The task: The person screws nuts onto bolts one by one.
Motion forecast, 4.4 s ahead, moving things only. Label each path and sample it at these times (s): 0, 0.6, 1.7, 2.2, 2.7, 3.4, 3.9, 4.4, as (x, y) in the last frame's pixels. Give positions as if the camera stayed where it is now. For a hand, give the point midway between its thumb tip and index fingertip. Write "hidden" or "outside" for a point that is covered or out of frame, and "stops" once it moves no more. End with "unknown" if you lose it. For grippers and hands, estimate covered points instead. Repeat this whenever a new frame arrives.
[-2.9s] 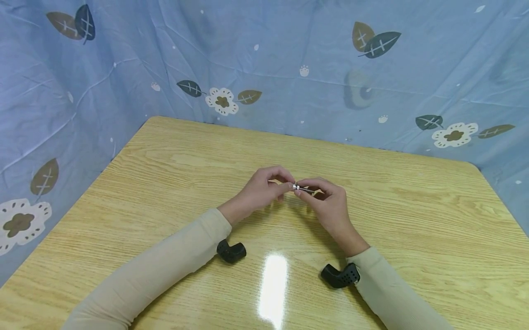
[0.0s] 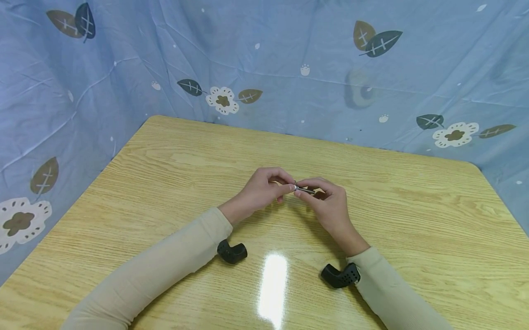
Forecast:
long silver bolt with nut: (303, 190) (301, 186) (295, 193) (296, 187) (296, 186) (290, 195) stops
left hand: (297, 187) (294, 184) (289, 190) (291, 192) (289, 189) (284, 194) stops
right hand: (298, 188) (300, 186) (303, 188) (306, 182) (306, 184) (298, 199) stops

